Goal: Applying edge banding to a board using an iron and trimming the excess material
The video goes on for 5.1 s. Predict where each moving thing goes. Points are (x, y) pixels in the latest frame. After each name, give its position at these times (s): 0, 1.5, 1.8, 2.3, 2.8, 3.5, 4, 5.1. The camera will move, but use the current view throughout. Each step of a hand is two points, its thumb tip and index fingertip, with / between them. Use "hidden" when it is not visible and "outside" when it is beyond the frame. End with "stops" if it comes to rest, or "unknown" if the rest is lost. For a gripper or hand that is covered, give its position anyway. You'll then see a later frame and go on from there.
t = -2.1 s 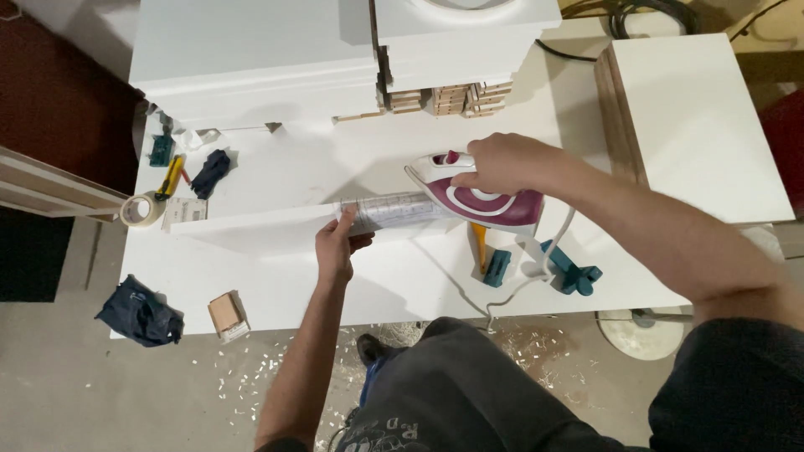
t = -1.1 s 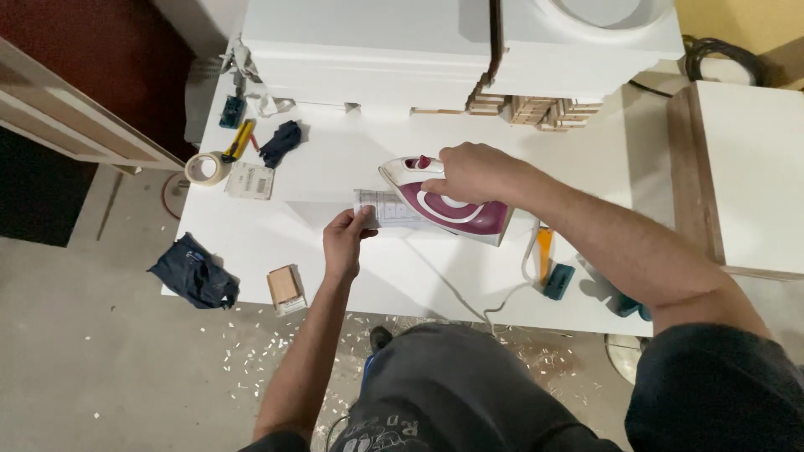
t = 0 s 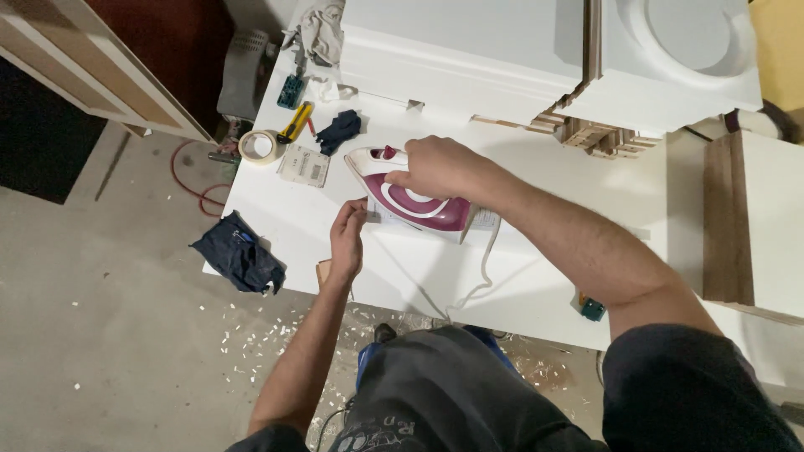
purple and white clothes iron: (415, 191) (686, 234) (656, 229) (652, 233) stops
folded printed paper strip: (421, 223) (333, 181) stops
white laminated board: (496, 241) (506, 221) (506, 221) (506, 221) (506, 221) (455, 221) (459, 221) (481, 238)
small wooden block: (324, 271) (324, 271) (336, 265) (332, 266) (571, 291) (642, 228) (560, 214) (402, 203)
left hand: (363, 211)/(368, 210) (312, 229)/(302, 246) (339, 272)/(324, 265) (325, 261)/(317, 260) (551, 298)/(533, 292) (400, 209)/(375, 181) (397, 217)/(367, 189) (410, 217)/(378, 187)
right hand: (391, 171)/(415, 167) (670, 248)/(688, 263) (641, 242)/(656, 253) (629, 256)/(642, 261) (585, 325)/(583, 272) (642, 245)/(639, 222) (558, 233)/(566, 217) (407, 216)/(407, 181)

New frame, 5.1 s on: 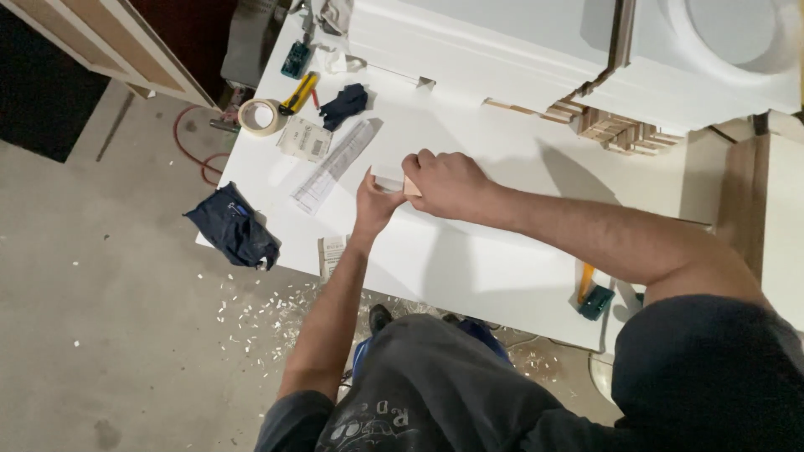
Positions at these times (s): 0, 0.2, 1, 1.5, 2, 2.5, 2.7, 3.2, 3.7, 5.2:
white laminated board: (490, 229) (482, 218) (459, 208) (459, 209) (469, 211) (495, 216) (489, 217) (480, 219) (461, 210) (473, 206)
small wooden block: (412, 186) (472, 199) (662, 244) (670, 241) (557, 216) (412, 180) (382, 173) (465, 195) (619, 228) (629, 328)
left hand: (419, 201)/(388, 167) (419, 202)/(387, 169) (395, 189)/(370, 158) (398, 190)/(371, 156) (406, 198)/(377, 169) (419, 202)/(391, 173) (417, 200)/(396, 176) (418, 208)/(386, 173) (399, 200)/(370, 165) (411, 185)/(388, 162)
right hand: (416, 200)/(419, 163) (473, 213)/(479, 180) (655, 257)/(667, 231) (658, 257)/(655, 228) (554, 231)/(554, 204) (411, 196)/(412, 164) (381, 189)/(387, 159) (463, 209)/(466, 184) (616, 242)/(614, 217) (669, 315)/(661, 313)

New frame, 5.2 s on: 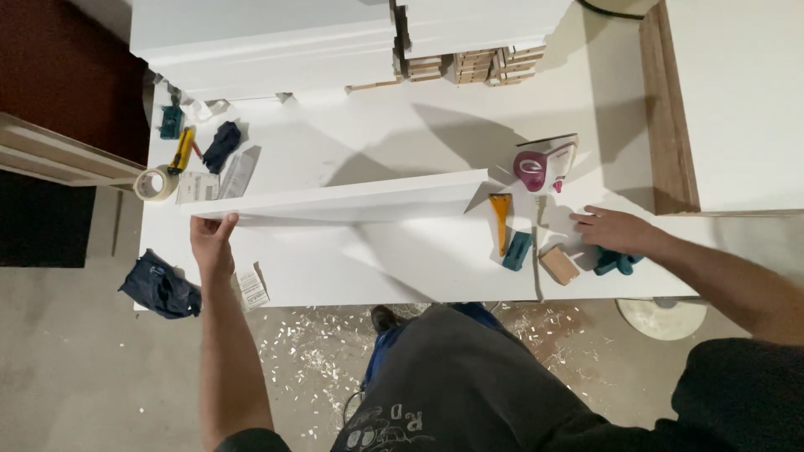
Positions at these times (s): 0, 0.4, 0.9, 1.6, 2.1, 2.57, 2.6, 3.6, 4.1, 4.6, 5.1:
white laminated board: (339, 202) (350, 202) (369, 205) (358, 206) (347, 207) (323, 216) (322, 215) (318, 216) (328, 210) (347, 205) (362, 200)
teal end cutter with handle: (614, 260) (520, 255) (220, 239) (180, 223) (180, 207) (178, 212) (177, 212) (144, 325) (263, 307) (378, 156) (472, 142)
left hand: (241, 210)/(214, 197) (232, 212)/(219, 207) (240, 217)/(233, 219) (241, 223)/(236, 214) (239, 219)/(232, 220) (153, 195)/(200, 203) (156, 194)/(200, 203) (170, 312)/(167, 280) (290, 331)/(285, 318) (395, 195)/(377, 174) (464, 167)/(444, 156)
right hand: (602, 238)/(593, 238) (538, 267)/(530, 246) (238, 250)/(240, 231) (208, 237)/(205, 217) (217, 220)/(208, 197) (218, 226)/(230, 204) (218, 226)/(230, 205) (220, 223)/(222, 201) (347, 207)/(356, 189) (459, 192)/(473, 170) (460, 190)/(468, 177)

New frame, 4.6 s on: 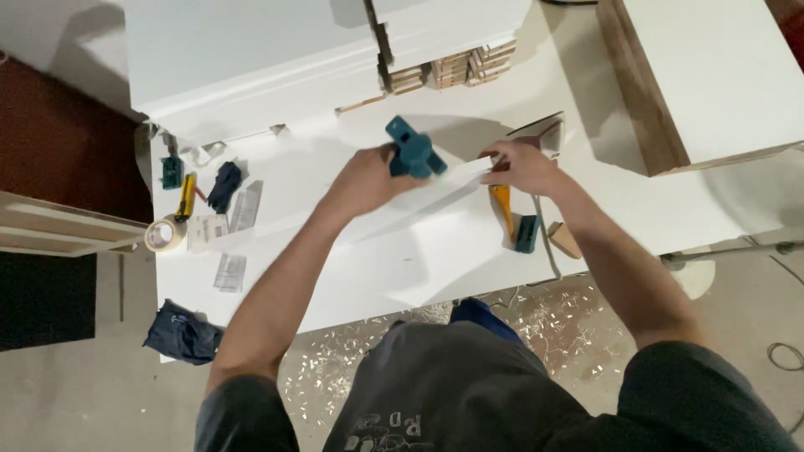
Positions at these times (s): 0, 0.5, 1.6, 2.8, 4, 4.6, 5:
white laminated board: (371, 213) (374, 210) (358, 219) (339, 218) (390, 280) (395, 270) (390, 270)
teal end cutter with handle: (413, 149) (478, 130) (486, 157) (611, 212) stops
left hand: (427, 188)/(403, 174) (480, 155)/(455, 150) (464, 181)/(457, 161) (421, 193)/(421, 158) (341, 340)/(343, 330) (369, 340)/(371, 315) (378, 310)/(380, 273)
right hand: (477, 180)/(485, 158) (475, 180)/(480, 166) (488, 150)/(487, 142) (626, 200)/(633, 210) (426, 313)/(417, 316) (445, 303)/(440, 313) (516, 236)/(544, 226)

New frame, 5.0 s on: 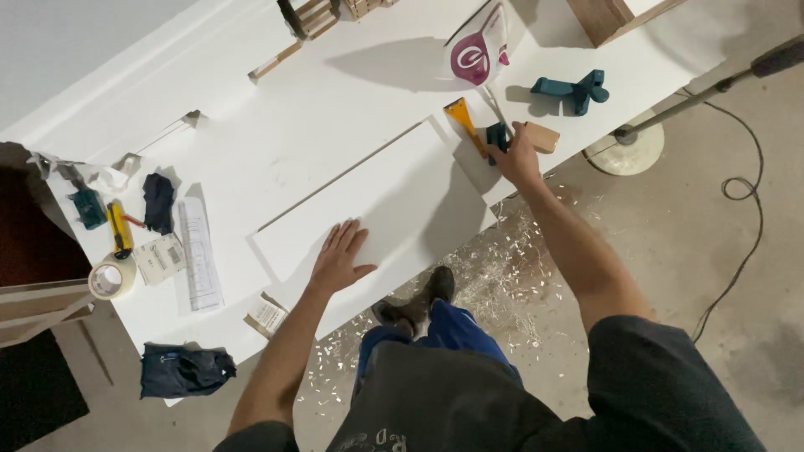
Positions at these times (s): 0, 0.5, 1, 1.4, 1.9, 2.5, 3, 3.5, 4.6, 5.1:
small wooden block: (541, 138) (541, 138) (541, 138) (541, 138) (541, 138) (541, 138) (541, 138) hidden (291, 343) (320, 381)
small teal edge trimmer: (496, 139) (453, 279) (320, 355) (318, 347) (364, 318) (477, 244) (512, 182) (489, 175) hidden hidden
sandpaper piece with printed back: (266, 316) (266, 316) (266, 316) (266, 316) (266, 316) (266, 316) (266, 316) (266, 316) (284, 326) (282, 373)
left hand: (377, 267)/(366, 231) (369, 271)/(364, 234) (369, 274)/(360, 240) (368, 273)/(362, 239) (367, 277)/(365, 245) (370, 278)/(373, 248) (371, 274)/(376, 246) (371, 271)/(376, 246) (278, 331)/(272, 316) (256, 386)/(252, 392)
right hand: (491, 147)/(515, 127) (449, 278)/(462, 264) (322, 352)/(341, 340) (320, 343)/(337, 334) (369, 310)/(384, 303) (484, 235)/(488, 236) (510, 181)/(520, 175) unknown

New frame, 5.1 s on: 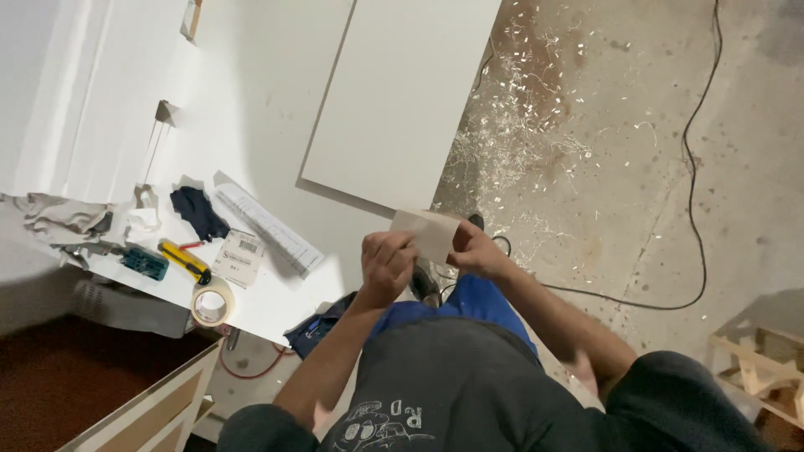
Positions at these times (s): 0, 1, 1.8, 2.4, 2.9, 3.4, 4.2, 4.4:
small wooden block: (457, 239) (445, 227) (421, 225) (424, 214) (428, 192) (449, 169) (414, 212) (434, 164)
sandpaper piece with printed back: (425, 235) (428, 210) (425, 228) (428, 215) (433, 190) (457, 171) (408, 219) (437, 160)
left hand: (415, 246)/(416, 253) (420, 216)/(406, 211) (440, 232)/(440, 217) (447, 215)/(443, 222) (449, 198)/(443, 199) (439, 160)/(439, 157) (420, 108)/(409, 79) (423, 111)/(412, 81)
right hand: (440, 259)/(437, 222) (441, 248)/(444, 219) (434, 245)/(440, 216) (439, 240)/(434, 206) (439, 214)/(440, 186) (458, 181)/(463, 168) (419, 220)/(426, 206) (437, 167)/(439, 154)

